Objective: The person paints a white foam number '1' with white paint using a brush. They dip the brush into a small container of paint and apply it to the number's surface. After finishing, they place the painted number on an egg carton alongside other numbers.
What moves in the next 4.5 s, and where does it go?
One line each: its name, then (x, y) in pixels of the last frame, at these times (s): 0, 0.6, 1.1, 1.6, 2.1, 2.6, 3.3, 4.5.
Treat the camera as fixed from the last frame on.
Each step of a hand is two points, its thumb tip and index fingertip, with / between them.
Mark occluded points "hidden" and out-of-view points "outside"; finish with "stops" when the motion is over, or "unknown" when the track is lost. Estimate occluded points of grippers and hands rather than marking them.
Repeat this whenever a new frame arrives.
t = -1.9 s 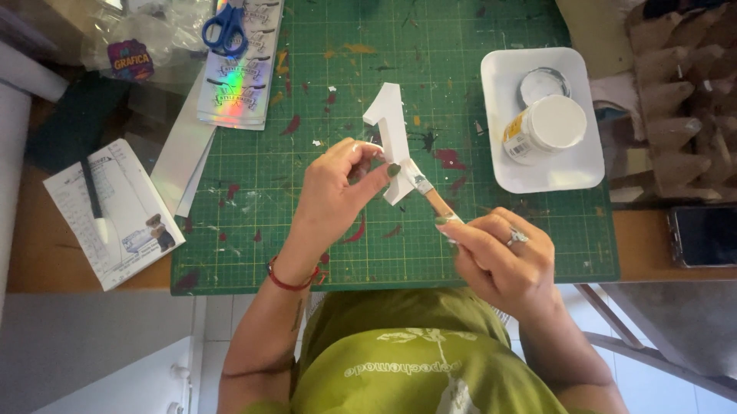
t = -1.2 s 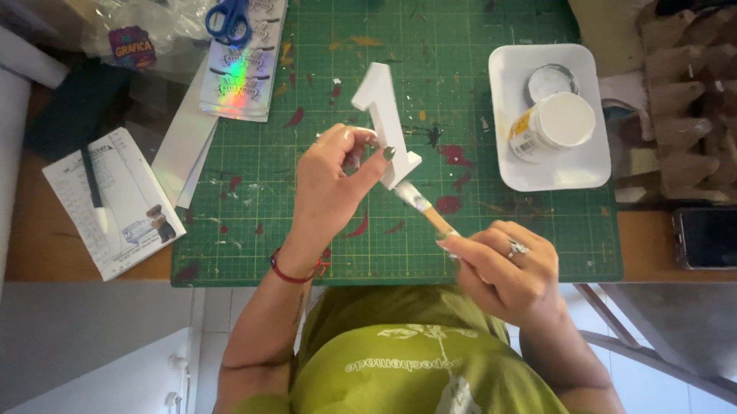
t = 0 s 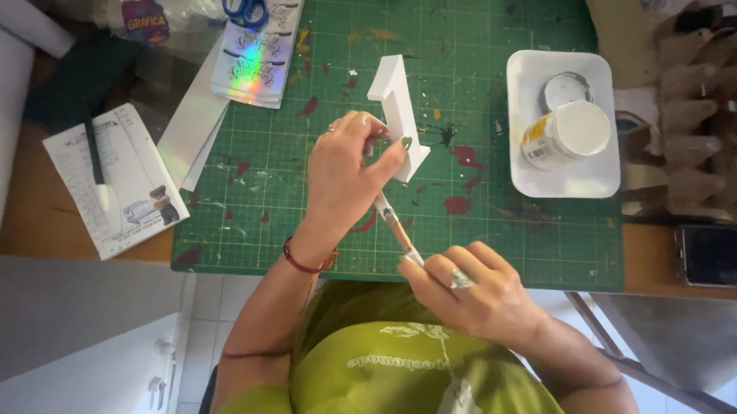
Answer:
white foam number 1: (400, 117) (395, 118) (397, 119) (390, 117) (399, 130) (409, 143) (433, 176) (657, 78)
flat wooden-handled paintbrush: (401, 235) (407, 223) (411, 224) (443, 242) (496, 195) (505, 209) (488, 197) outside
left hand: (398, 145)/(379, 152) (396, 147)/(376, 150) (397, 147)/(377, 152) (382, 136)/(377, 150) (386, 149)/(387, 161) (395, 166)/(388, 171) (426, 203)/(409, 196) (623, 110)/(606, 109)
right hand: (414, 266)/(409, 266) (411, 252)/(411, 250) (420, 249)/(418, 255) (488, 261)/(474, 257) (532, 218)/(533, 216) (547, 228)/(548, 237) (526, 225)/(510, 234) outside

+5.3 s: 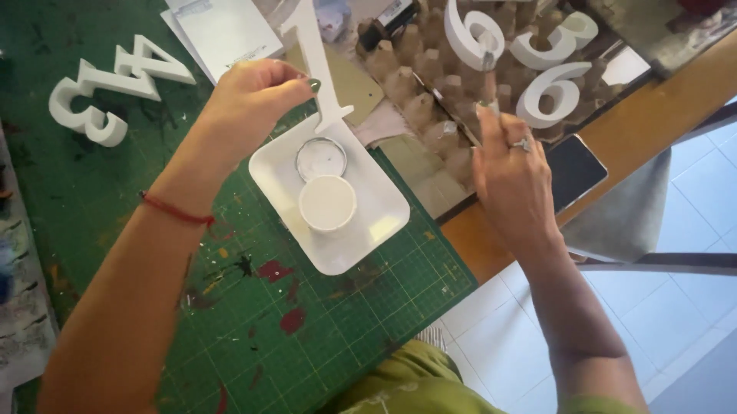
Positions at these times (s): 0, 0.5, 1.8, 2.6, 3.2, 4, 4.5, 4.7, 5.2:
white foam number 1: (316, 63) (283, 82) (246, 30) (158, 75) (222, 68) (403, 12) (403, 26) (406, 26) (411, 31)
flat wooden-handled paintbrush: (491, 90) (475, 75) outside hidden hidden (700, 191) (664, 152) (638, 144) (619, 138)
small brown bottle with black cap: (391, 18) (391, 18) (391, 18) outside (306, 56) stops
left hand: (306, 90)/(310, 104) (277, 105)/(285, 117) (233, 59)/(245, 74) (159, 103)/(172, 119) (211, 91)/(227, 108) (393, 33)/(379, 34) (396, 41)/(384, 45) (399, 42)/(386, 47) (403, 43)/(397, 55)
right hand: (480, 152)/(483, 110) (476, 147)/(472, 100) (433, 54)/outside outside (342, 28)/outside (623, 223)/(704, 178) (585, 222)/(654, 168) (566, 223)/(634, 161) (553, 223)/(610, 159)

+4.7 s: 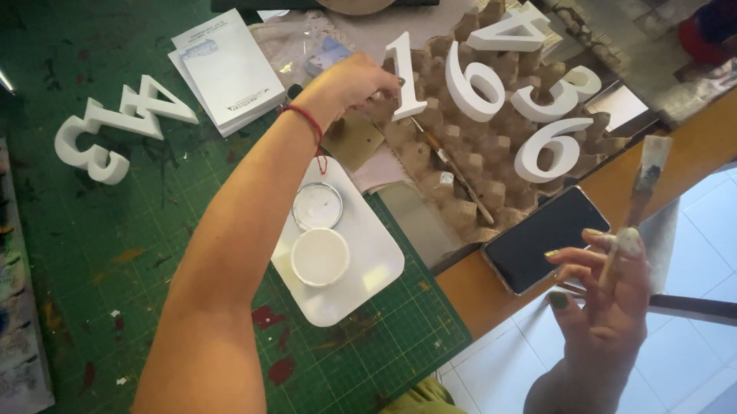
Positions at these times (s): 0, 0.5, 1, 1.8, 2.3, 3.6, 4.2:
flat wooden-handled paintbrush: (632, 219) (613, 212) (598, 203) (484, 133) (451, 132) (441, 128) (440, 127)
left hand: (398, 90)/(385, 94) (402, 91)/(396, 102) (402, 93)/(399, 103) (399, 96)/(397, 103) (399, 98)/(397, 104) (369, 110)/(355, 109) (385, 133)/(381, 127)
right hand: (558, 291)/(628, 235) (545, 291)/(604, 231) (538, 289)/(596, 228) (502, 178)/(488, 159) (468, 150)/(459, 132) (459, 145)/(452, 126) (451, 144)/(449, 133)

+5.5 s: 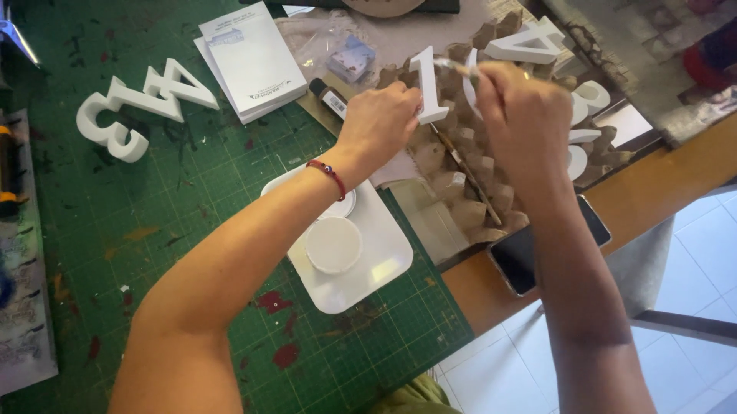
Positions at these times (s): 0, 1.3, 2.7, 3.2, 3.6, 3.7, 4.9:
flat wooden-handled paintbrush: (468, 71) (431, 68) (466, 47) (464, 84) (459, 111) stops
right hand: (484, 72)/(474, 78) (472, 75)/(453, 81) (495, 50)/(480, 54) (478, 81)/(474, 82) (474, 111)/(480, 111) stops

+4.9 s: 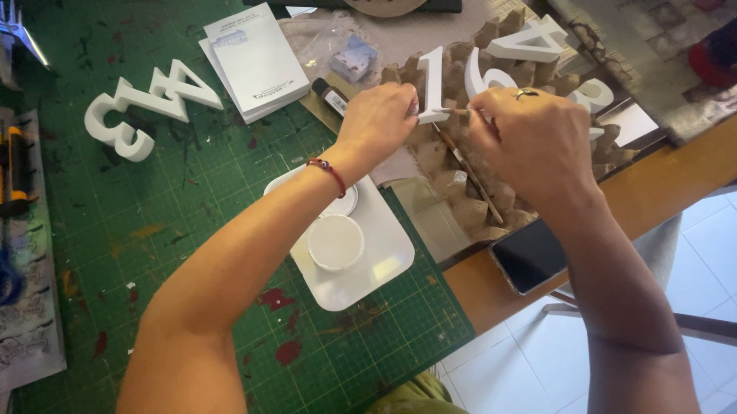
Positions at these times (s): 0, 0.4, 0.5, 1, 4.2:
flat wooden-handled paintbrush: (461, 112) (477, 146) (473, 154) (510, 178) hidden
left hand: (414, 119)/(404, 113) (328, 66)/(330, 65) unknown
right hand: (477, 108)/(481, 111) (495, 144)/(499, 153) (502, 162)/(503, 160) (551, 195)/(553, 215) unknown

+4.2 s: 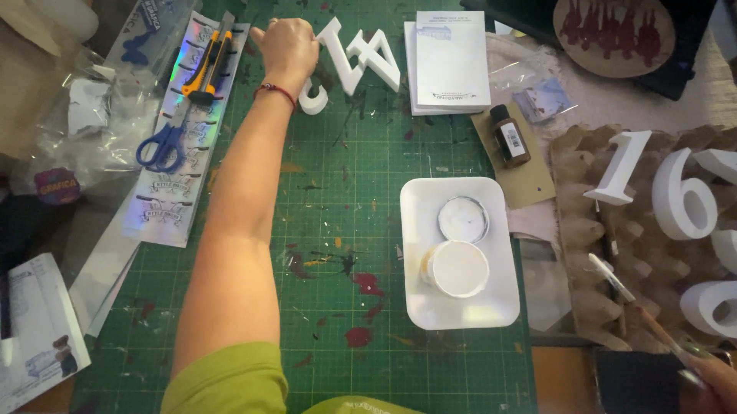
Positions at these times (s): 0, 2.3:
second white foam number 1: (340, 56) (343, 71)
left hand: (312, 40)/(307, 49) (329, 49)/(346, 54)

